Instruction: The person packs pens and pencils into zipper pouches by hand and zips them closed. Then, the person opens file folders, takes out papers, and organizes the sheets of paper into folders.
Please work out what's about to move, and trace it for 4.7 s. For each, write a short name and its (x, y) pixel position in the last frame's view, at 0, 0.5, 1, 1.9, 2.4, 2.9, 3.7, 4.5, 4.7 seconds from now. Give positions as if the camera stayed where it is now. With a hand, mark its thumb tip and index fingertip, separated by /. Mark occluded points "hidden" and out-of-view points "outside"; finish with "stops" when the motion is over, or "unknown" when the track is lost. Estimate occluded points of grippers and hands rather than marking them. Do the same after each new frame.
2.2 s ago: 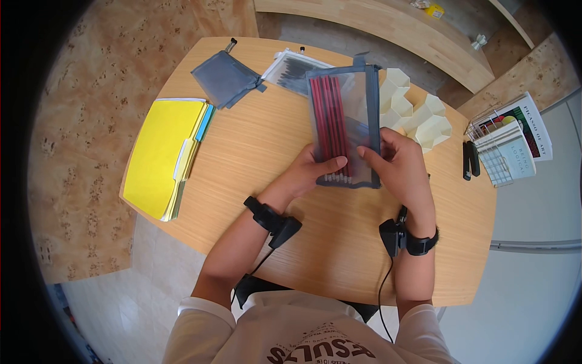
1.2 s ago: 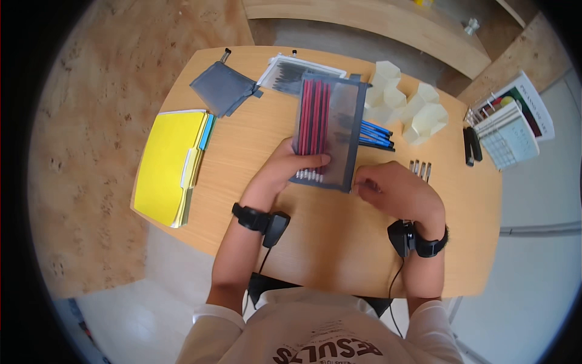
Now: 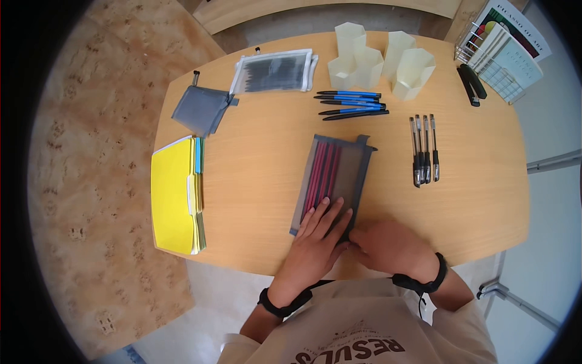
gray mesh pouch with red pencils: (331, 187) (333, 188) (332, 191) (325, 188) (313, 176) (263, 63) (275, 70) stops
left hand: (346, 245)/(350, 213) (346, 247)/(351, 214) (348, 249)/(353, 218) (326, 209)/(307, 194) (306, 188)/(307, 175) (254, 65)/(258, 63) (239, 90)/(250, 99) (194, 112)/(182, 115) (180, 105)/(179, 99)
right hand: (355, 247)/(359, 241) (357, 247)/(368, 241) (377, 159)/(386, 162) (352, 212)/(356, 199) (362, 179)/(359, 180) (351, 195)/(352, 198) stops

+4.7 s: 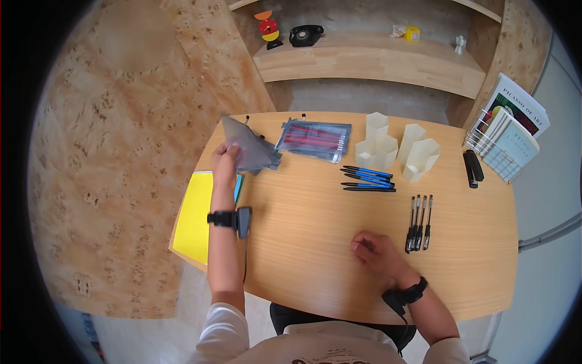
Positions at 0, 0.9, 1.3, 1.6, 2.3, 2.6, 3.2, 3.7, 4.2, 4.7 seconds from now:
gray mesh zipper pouch: (247, 147) (370, 218) (367, 217) (366, 213) (378, 220) (361, 216) (343, 200) (339, 201) (335, 205) (346, 202)
bunch of black gel pens: (419, 223) (419, 223) (419, 223) (419, 223) (419, 223) (419, 223) (419, 223) (419, 223) (417, 215) (410, 191)
left hand: (236, 145)/(236, 139) (350, 221)/(358, 206) (350, 220)/(358, 209) (348, 218)/(355, 206) (349, 226)/(357, 214) (329, 209)/(366, 228) (306, 202)/(354, 219) (308, 199)/(360, 218) (306, 198)/(359, 220) (313, 197)/(364, 218)
right hand: (354, 246)/(354, 249) (396, 217)/(384, 206) (393, 216)/(378, 211) (389, 216)/(384, 210) (378, 229)/(374, 210) (369, 227)/(355, 209) (343, 247)/(336, 234) (366, 236)/(370, 233) (412, 217)/(419, 218) (402, 185)/(400, 186)

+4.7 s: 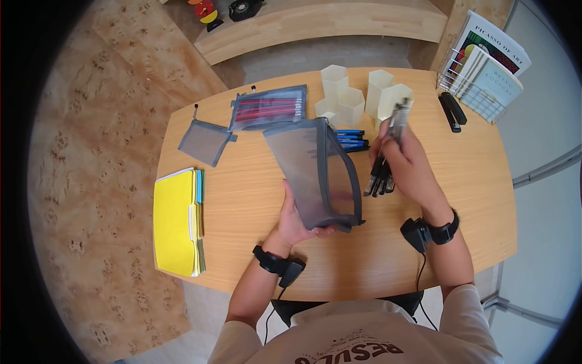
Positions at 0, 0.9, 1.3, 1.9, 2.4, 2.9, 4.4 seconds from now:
gray mesh zipper pouch: (316, 174) (329, 182) (332, 181) (341, 184) (340, 182) (328, 184) (328, 194)
bunch of black gel pens: (389, 148) (332, 192) (336, 194) (321, 196) (320, 197) (323, 198) (314, 210)
left hand: (278, 177)/(341, 187) (291, 184)/(349, 193) (291, 184)/(350, 193) (298, 192)/(347, 195) (297, 196)/(349, 202) (300, 204)/(346, 199) (326, 207)/(330, 185)
right hand: (379, 142)/(377, 144) (339, 196)/(340, 189) (339, 200)/(343, 190) (323, 208)/(326, 203) (323, 208)/(328, 194) (325, 209)/(325, 196) (342, 161)/(344, 166)

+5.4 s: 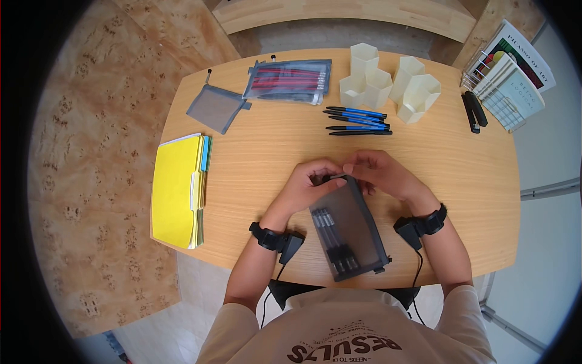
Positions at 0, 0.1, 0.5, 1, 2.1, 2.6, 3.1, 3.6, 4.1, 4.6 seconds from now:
gray mesh zipper pouch: (346, 227) (346, 228) (347, 223) (341, 220) (318, 177) (317, 169) (311, 166) (297, 160) (314, 149) (279, 78)
bunch of black gel pens: (335, 242) (335, 242) (333, 239) (330, 237) (315, 196) (314, 188) (311, 185) (299, 179) (320, 168) (282, 87)
left hand: (341, 183)/(342, 175) (342, 184)/(342, 177) (336, 178)/(336, 172) (329, 171)/(331, 172) (272, 137)/(276, 142) (264, 133)/(270, 140) (253, 134)/(263, 141) (235, 138)/(249, 137) (236, 136)/(256, 131) (254, 134)/(272, 138)
right hand: (346, 170)/(346, 175) (346, 173)/(348, 176) (358, 155)/(356, 161) (363, 163)/(366, 172) (375, 160)/(394, 171) (387, 152)/(404, 165) (378, 147)/(381, 151) (349, 173)/(346, 144) (350, 157)/(344, 155) (308, 75)/(310, 82)

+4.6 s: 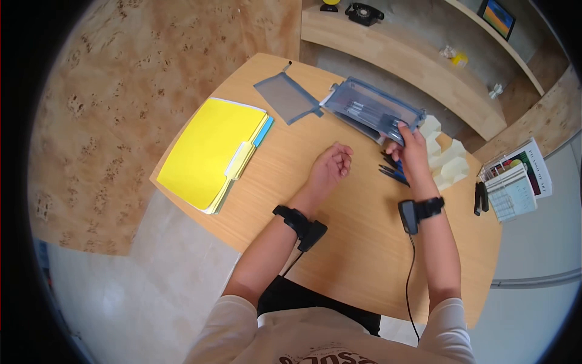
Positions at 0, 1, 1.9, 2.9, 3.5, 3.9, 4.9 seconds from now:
gray mesh zipper pouch: (287, 98) (287, 98) (295, 101) (375, 156) (372, 159) (375, 159) (353, 150)
left hand: (334, 141)/(348, 152) (319, 139)/(322, 150) (285, 127)/(290, 138) (362, 167)/(372, 166) (340, 146)/(367, 175) (347, 151)/(365, 181) (343, 145)/(368, 179)
right hand: (401, 122)/(396, 126) (318, 113)/(317, 106) (309, 116)/(319, 115) (385, 179)/(386, 170) (372, 200)/(378, 187) (395, 214)/(395, 205) (400, 187)/(402, 180)

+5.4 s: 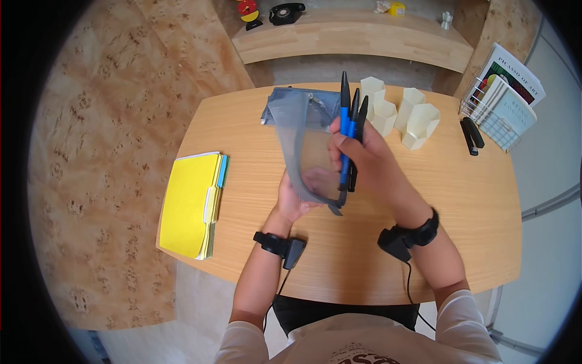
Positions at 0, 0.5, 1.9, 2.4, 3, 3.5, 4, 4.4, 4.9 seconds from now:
gray mesh zipper pouch: (308, 151) (318, 151) (350, 159) (340, 162) (326, 159) (325, 159) (336, 185) (327, 189) (327, 197)
bunch of blue ballpoint pens: (351, 132) (371, 122) (335, 172) (326, 174) (313, 172) (313, 174) (325, 199) (315, 204) (318, 213)
left hand: (289, 157)/(330, 173) (297, 159)/(333, 172) (318, 173)/(340, 172) (328, 181)/(335, 166) (321, 175)/(322, 158) (324, 176)/(324, 161) (324, 182)/(331, 170) (315, 171)/(318, 162) (304, 161)/(314, 159)
right hand: (338, 137)/(332, 129) (355, 123)/(352, 112) (334, 173)/(343, 168) (343, 165)/(347, 158) (348, 138)/(352, 138) (342, 160)/(344, 163) (361, 176)/(346, 172) (353, 150)/(351, 149) (347, 146)/(346, 140)

